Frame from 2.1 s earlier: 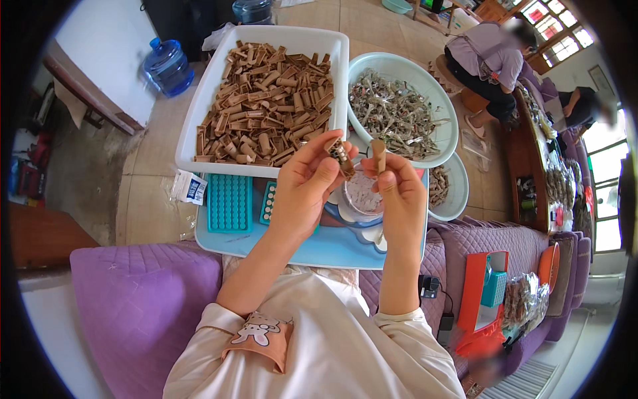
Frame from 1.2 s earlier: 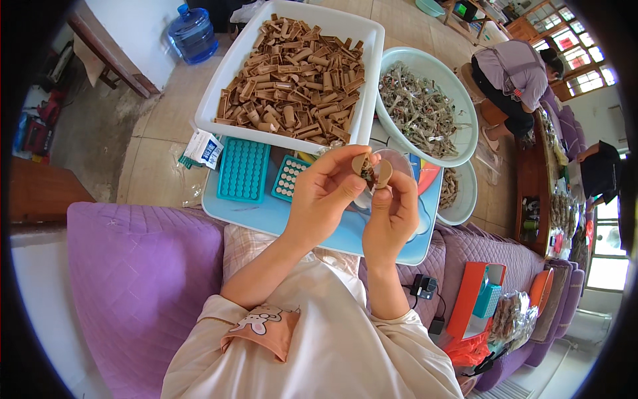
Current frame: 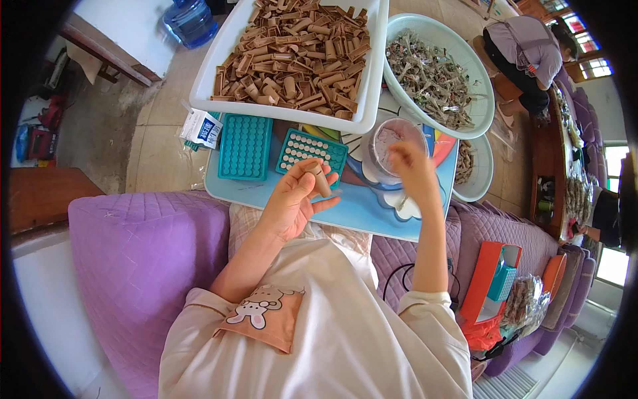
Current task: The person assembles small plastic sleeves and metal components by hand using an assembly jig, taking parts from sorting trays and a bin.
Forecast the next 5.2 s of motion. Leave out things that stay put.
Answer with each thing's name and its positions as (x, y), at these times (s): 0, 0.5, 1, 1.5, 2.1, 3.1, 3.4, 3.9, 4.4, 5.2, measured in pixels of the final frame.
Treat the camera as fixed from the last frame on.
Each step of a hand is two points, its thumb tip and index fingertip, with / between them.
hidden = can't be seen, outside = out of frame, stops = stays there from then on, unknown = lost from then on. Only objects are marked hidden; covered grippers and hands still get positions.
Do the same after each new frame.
brown plastic sleeve half with metal insert: (319, 181) (320, 186) (350, 187) (356, 194) (365, 203) (353, 208) (360, 211) (376, 210) (375, 209) hidden
small white plastic tab: hidden (396, 137) (379, 165) (371, 177) (377, 186) (366, 193) (369, 197) (387, 198) hidden hidden
left hand: (312, 175)/(322, 163) (306, 174)/(323, 166) (332, 169)/(350, 165) (343, 178)/(362, 179) (350, 178)/(375, 189) (345, 188)/(359, 192) (356, 191)/(363, 197) (377, 195)/(383, 199) (377, 192)/(383, 199) (352, 173)/(359, 164)
right hand: (387, 161)/(386, 153) (398, 139)/(398, 134) (390, 159)/(393, 156) (382, 182)/(387, 178) (387, 187)/(392, 180) (376, 196)/(375, 193) (375, 203)/(376, 199) (390, 202)/(394, 200) (391, 198)/(393, 194) (433, 103)/(438, 90)

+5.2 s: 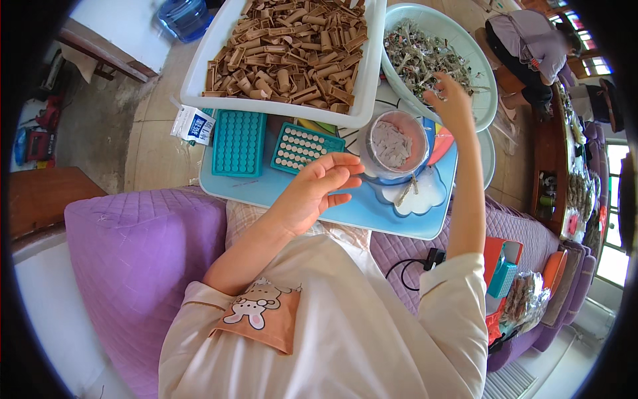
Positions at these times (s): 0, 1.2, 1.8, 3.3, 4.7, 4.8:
small metal component with wire: hidden (467, 74) (467, 51) hidden (362, 217) (347, 218)
brown plastic sleeve half: hidden hidden hidden (246, 95) (277, 196) (278, 201)
left hand: (345, 170)/(353, 160) (308, 184)/(313, 177) (258, 44)/(257, 39) (251, 98)/(256, 85) (280, 176)/(287, 170) (271, 187)/(289, 186)
right hand: (432, 95)/(437, 82) (471, 68)/(472, 61) (456, 60)/(460, 54) (502, 48)/(498, 44) (357, 226)/(362, 216) (342, 227)/(346, 214)

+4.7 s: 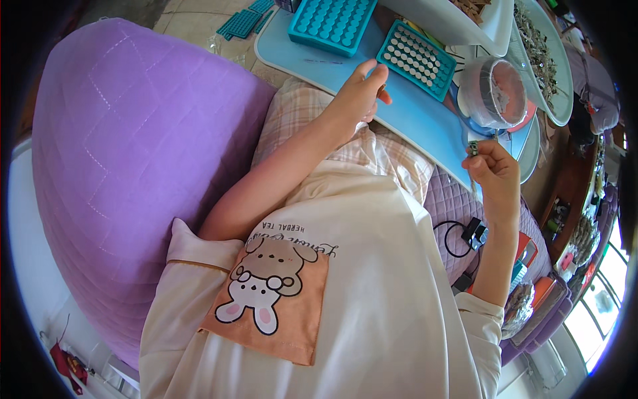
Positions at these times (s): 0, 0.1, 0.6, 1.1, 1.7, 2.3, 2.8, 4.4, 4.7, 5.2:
small metal component with wire: (473, 149) (458, 143) (416, 124) (432, 115) (449, 96) (445, 74) (414, 76) (418, 81) (414, 89) (404, 71)
brown plastic sleeve half: (372, 88) (370, 95) (399, 109) (428, 104) (449, 87) (449, 85) (417, 84) (417, 90) (412, 101) (402, 81)
silver button battery: hidden hidden hidden hidden hidden hidden hidden (441, 83) (426, 87) (409, 74)
left hand: (383, 67)/(378, 69) (370, 74)/(387, 83) (403, 121)/(413, 90) (434, 122)/(436, 86) (464, 99)/(455, 78) (448, 67)/(449, 66) (423, 75)/(418, 65) (427, 82)/(426, 82) (425, 95)/(423, 92) (407, 69)/(413, 79)
right hand: (467, 157)/(468, 148) (451, 152)/(455, 139) (418, 132)/(432, 133) (427, 134)/(440, 125) (448, 119)/(461, 105) (447, 124)/(463, 97) (443, 76)/(451, 67) (444, 82)/(458, 75) (430, 97)/(437, 87) (433, 80)/(440, 72)

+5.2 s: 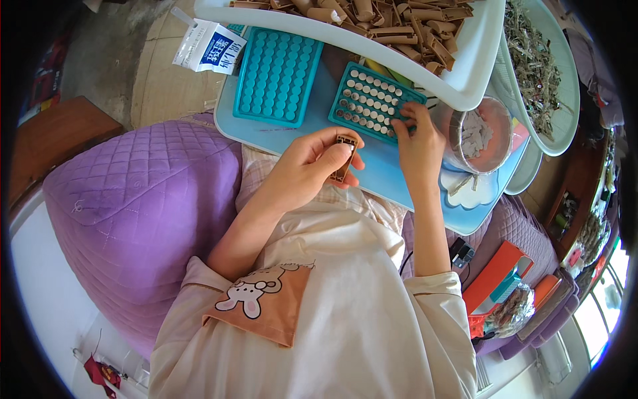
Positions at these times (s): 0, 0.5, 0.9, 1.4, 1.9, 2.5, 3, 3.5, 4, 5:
small metal component with wire: (346, 145) (350, 149) (357, 155) (371, 178) (369, 165) (305, 119) (394, 97) hidden hidden hidden
brown plastic sleeve half: (343, 159) (346, 161) (355, 168) (368, 183) (364, 175) (307, 132) (397, 109) (475, 159) (499, 176) (446, 166)
brown plastic sleeve half: hidden hidden hidden hidden hidden (456, 52) (474, 126) (478, 162) (492, 185) (451, 170)
left hand: (347, 147)/(360, 148) (348, 148)/(362, 148) (359, 158)/(371, 152) (373, 188)/(377, 176) (376, 174)/(386, 168) (311, 121)/(320, 99) (378, 94)/(391, 65) (473, 181)/(485, 129) (496, 197)/(509, 152) (464, 189)/(462, 157)
right hand: (400, 122)/(408, 111) (403, 136)/(404, 126) (377, 161)/(388, 158) (385, 178)/(390, 148) (407, 153)/(413, 122) (479, 65)/(481, 51) (463, 153)/(478, 135) (459, 182)/(487, 169) (484, 203)/(507, 192) (414, 168)/(427, 148)

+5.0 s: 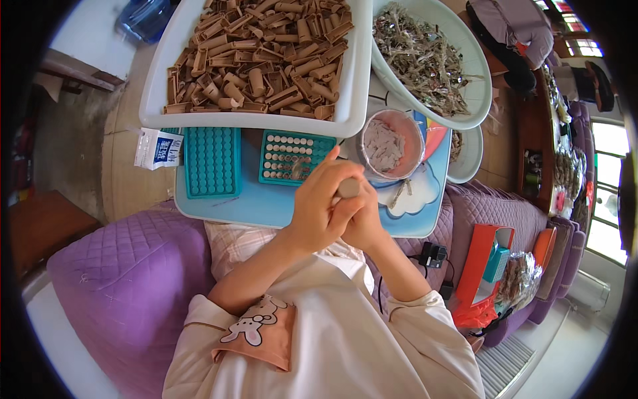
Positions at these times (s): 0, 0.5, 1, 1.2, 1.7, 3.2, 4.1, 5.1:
brown plastic sleeve half: (348, 188) (302, 209) (308, 193) (307, 195) (318, 191) (337, 217) (330, 190) hidden
left hand: (365, 199)/(356, 174) (290, 202)/(319, 197) (287, 178)/(313, 170) (286, 182)/(312, 175) (296, 174)/(325, 171) (332, 202)/(351, 193) (318, 186)/(334, 163) (314, 156)/(320, 142)
right hand: (328, 199)/(328, 179) (378, 141)/(374, 133) (380, 133)/(379, 125) (375, 136)/(372, 127) (400, 136)/(398, 131) (359, 211)/(351, 198) (350, 197)/(349, 187) (447, 89)/(459, 88)

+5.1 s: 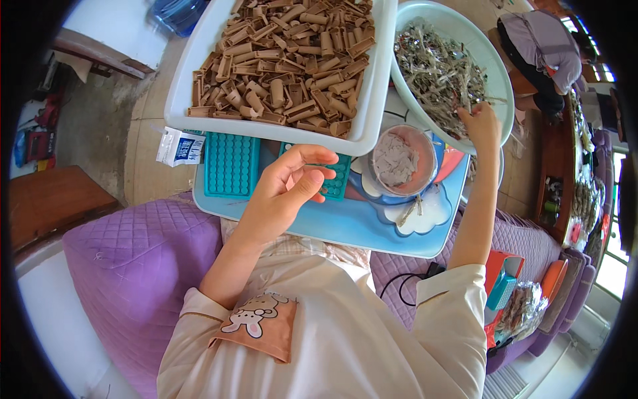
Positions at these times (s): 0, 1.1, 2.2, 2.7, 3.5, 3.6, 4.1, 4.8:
small metal component with wire: hidden (533, 70) (487, 68) (475, 84) (426, 129) (406, 156) (351, 218) (314, 224)
brown plastic sleeve half: hidden hidden hidden hidden (391, 86) (392, 148) (338, 208) (312, 217)
left hand: (322, 172)/(331, 158) (225, 32)/(227, 24) (341, 39)/(344, 22) (289, 4)/(299, 2) (373, 83)/(357, 81) (374, 152)/(365, 138) (331, 223)/(340, 180) (313, 236)/(324, 190)
right hand: (468, 110)/(479, 110) (539, 77)/(540, 61) (488, 75)/(492, 65) (497, 85)/(497, 72) (418, 140)/(433, 124) (396, 169)/(415, 156) (356, 221)/(365, 222) (321, 240)/(325, 236)

